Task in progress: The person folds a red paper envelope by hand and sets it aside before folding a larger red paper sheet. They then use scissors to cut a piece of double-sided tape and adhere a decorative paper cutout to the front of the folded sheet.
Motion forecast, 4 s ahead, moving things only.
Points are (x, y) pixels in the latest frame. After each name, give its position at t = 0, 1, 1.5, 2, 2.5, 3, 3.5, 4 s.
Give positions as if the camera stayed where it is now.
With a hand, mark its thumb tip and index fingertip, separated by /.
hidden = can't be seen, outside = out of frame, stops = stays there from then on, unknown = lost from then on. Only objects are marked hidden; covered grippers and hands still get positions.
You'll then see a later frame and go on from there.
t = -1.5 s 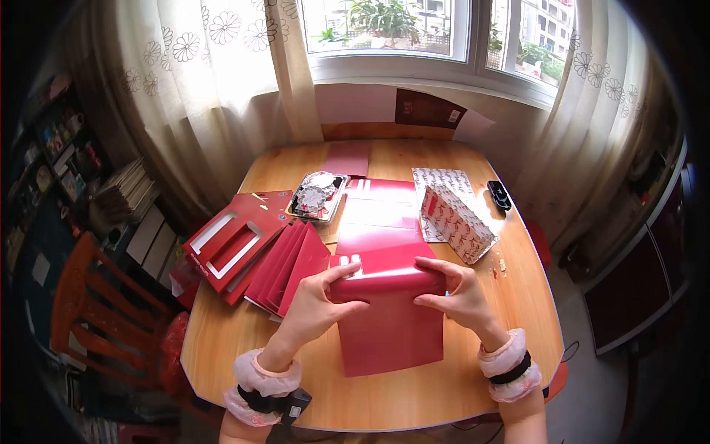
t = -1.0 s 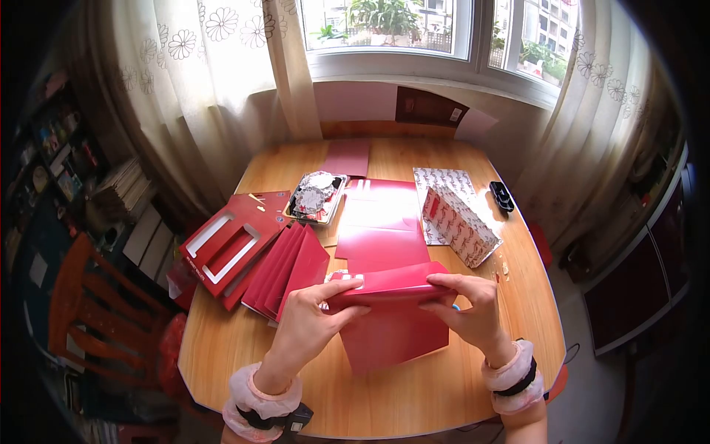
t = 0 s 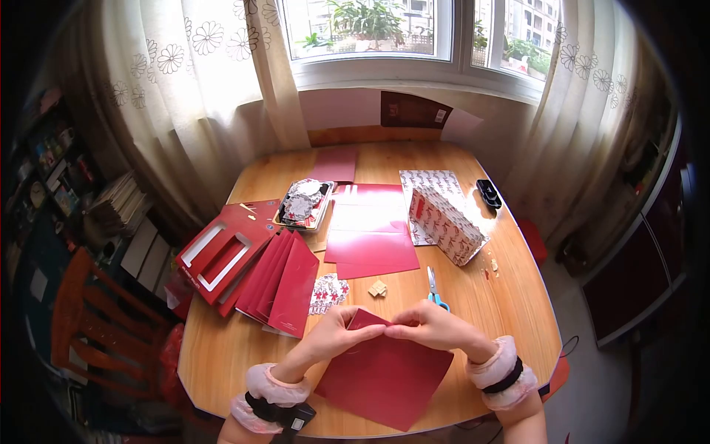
red paper envelope: (385, 372) (381, 351) (391, 312) (388, 297) (390, 301) (403, 354) (399, 362) (376, 334)
left hand: (382, 328)/(384, 327) (344, 298)/(353, 305) (375, 333)/(373, 285) (357, 312)/(352, 281) (364, 313)/(356, 295) (385, 347)/(381, 320) (379, 327)/(383, 320) (346, 299)/(345, 287)
right hand: (387, 335)/(391, 334) (418, 304)/(424, 314) (431, 267)/(428, 274) (424, 280)/(413, 277) (426, 275)/(414, 284) (392, 331)/(392, 327) (383, 333)/(384, 338) (411, 316)/(414, 323)

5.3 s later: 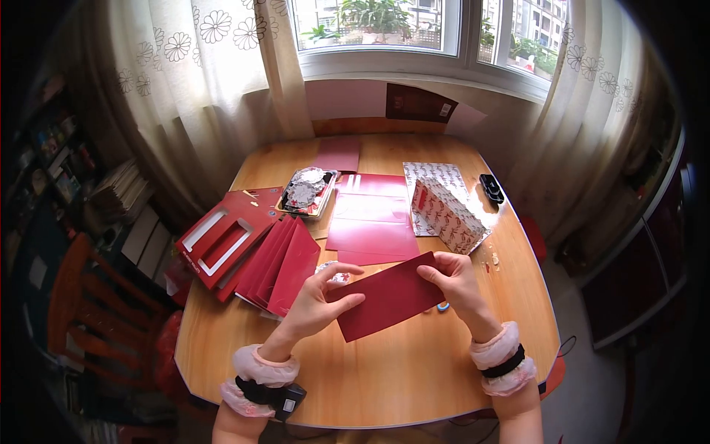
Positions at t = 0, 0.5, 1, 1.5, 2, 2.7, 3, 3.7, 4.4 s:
red paper envelope: (388, 295) (378, 258) (231, 214) (210, 234) (224, 247) (237, 250) (248, 264) hidden hidden
left hand: (363, 297)/(362, 272) (343, 278)/(352, 273) (196, 232)/(196, 231) (173, 246)/(184, 238) (209, 264)/(211, 248) (212, 261)/(219, 244) (218, 258)/(224, 237) (345, 243)/(335, 230) (354, 251)/(334, 236)
right hand: (419, 268)/(414, 263) (423, 263)/(421, 258) (408, 277)/(399, 273) (392, 303)/(383, 299) (389, 308)/(381, 308) (386, 313)/(378, 313) (388, 310)/(379, 309) (429, 238)/(427, 236) (418, 234)/(416, 237)

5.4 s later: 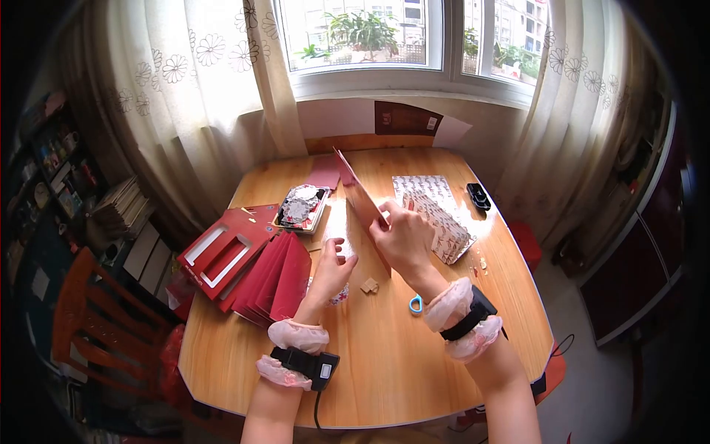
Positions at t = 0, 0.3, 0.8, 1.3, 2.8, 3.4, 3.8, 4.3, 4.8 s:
large red paper sheet: (362, 208) (342, 214) (389, 209) (367, 292) (395, 232) (406, 248) (397, 249) (392, 255) (392, 261)
left hand: (355, 256)/(342, 242) (351, 264)/(347, 227) (337, 242)/(304, 210) (321, 309)/(318, 292) (367, 263)/(327, 232) (402, 324)/(367, 239) (398, 306)/(367, 256) (372, 288)/(380, 275) (371, 287)/(380, 275)
right hand: (380, 220)/(384, 215) (372, 241)/(376, 232) (442, 226)/(440, 211) (422, 292)/(417, 269) (445, 255)/(433, 238) (420, 292)/(404, 278) (405, 298)/(384, 286) (394, 289)/(371, 285) (391, 288)/(374, 281)

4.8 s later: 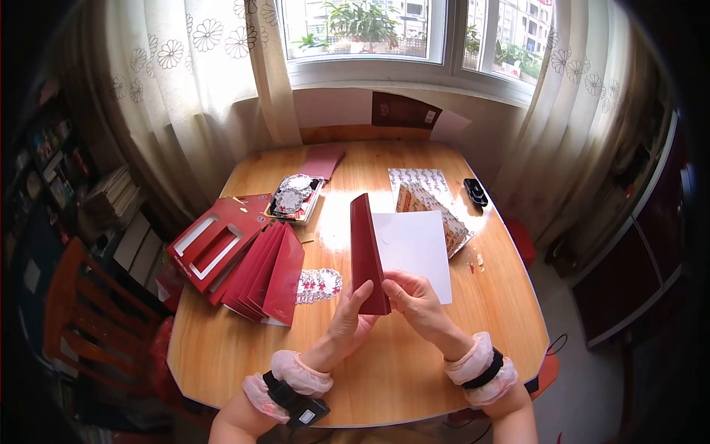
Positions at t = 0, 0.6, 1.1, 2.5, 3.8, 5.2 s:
large red paper sheet: (388, 255) (394, 258) (394, 254) (398, 256) (384, 272) (412, 296)
left hand: (366, 282)/(375, 269) (368, 285)/(379, 273) (366, 282)/(383, 273) (369, 286)/(388, 279) (345, 291)/(366, 273) (311, 241)/(312, 222)
right hand: (387, 283)/(369, 275) (386, 284)/(376, 271) (389, 284)/(386, 263) (385, 291)/(380, 281) (370, 342)/(368, 291) (469, 238)/(450, 230)

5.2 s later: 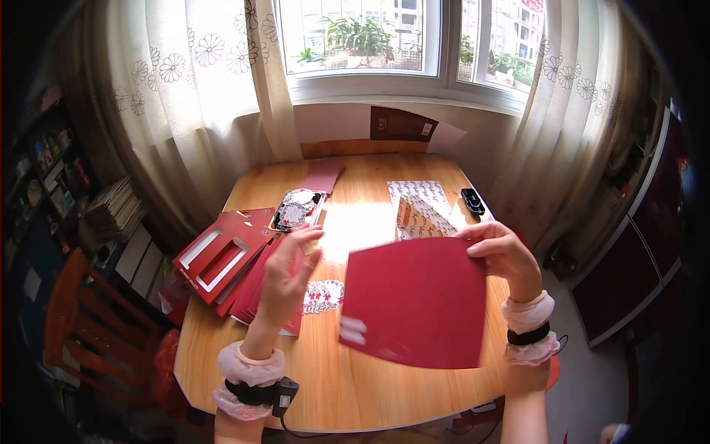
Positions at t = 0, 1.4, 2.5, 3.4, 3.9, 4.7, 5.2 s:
large red paper sheet: (416, 302) (363, 224) (363, 218) stops
red paper envelope: (294, 283) (294, 283) (294, 283) (294, 283) (294, 283) (294, 275) (375, 315)
left hand: (320, 252)/(320, 234) (329, 225)/(330, 233) (354, 257)/(342, 240) (281, 279)/(282, 273) (284, 296)/(273, 269) (259, 274)/(263, 259) (328, 303)/(335, 296)
right hand: (468, 246)/(450, 238) (433, 260)/(414, 272) (405, 288)/(398, 287) (391, 309)/(390, 307) (390, 310)/(390, 307) (394, 304)/(390, 303) (386, 313)/(386, 277)

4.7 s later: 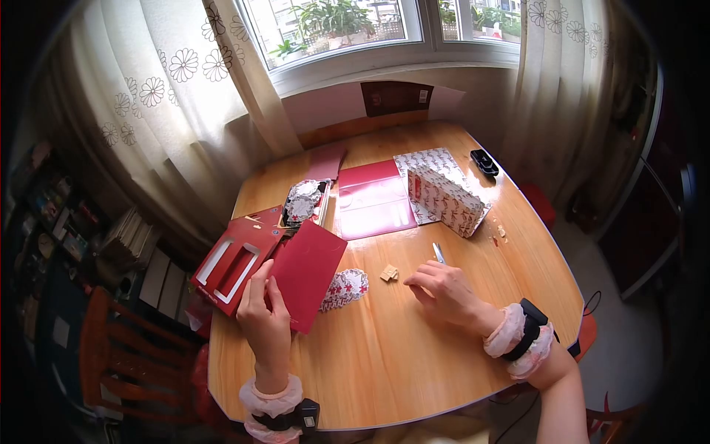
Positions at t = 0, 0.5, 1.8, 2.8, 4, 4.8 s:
red paper envelope: (304, 274) (398, 301) (390, 320) (399, 339) (398, 329) (398, 329)
left hand: (269, 279)/(269, 263) (346, 296)/(352, 288) (374, 311)/(380, 302) (395, 331)/(391, 317) (393, 298)/(388, 274) (394, 299)/(389, 276)
right hand: (416, 286)/(413, 286) (408, 297)/(403, 259) (393, 312)/(398, 275) (400, 316)/(403, 312) (400, 275)/(400, 272) (398, 277)/(401, 275)

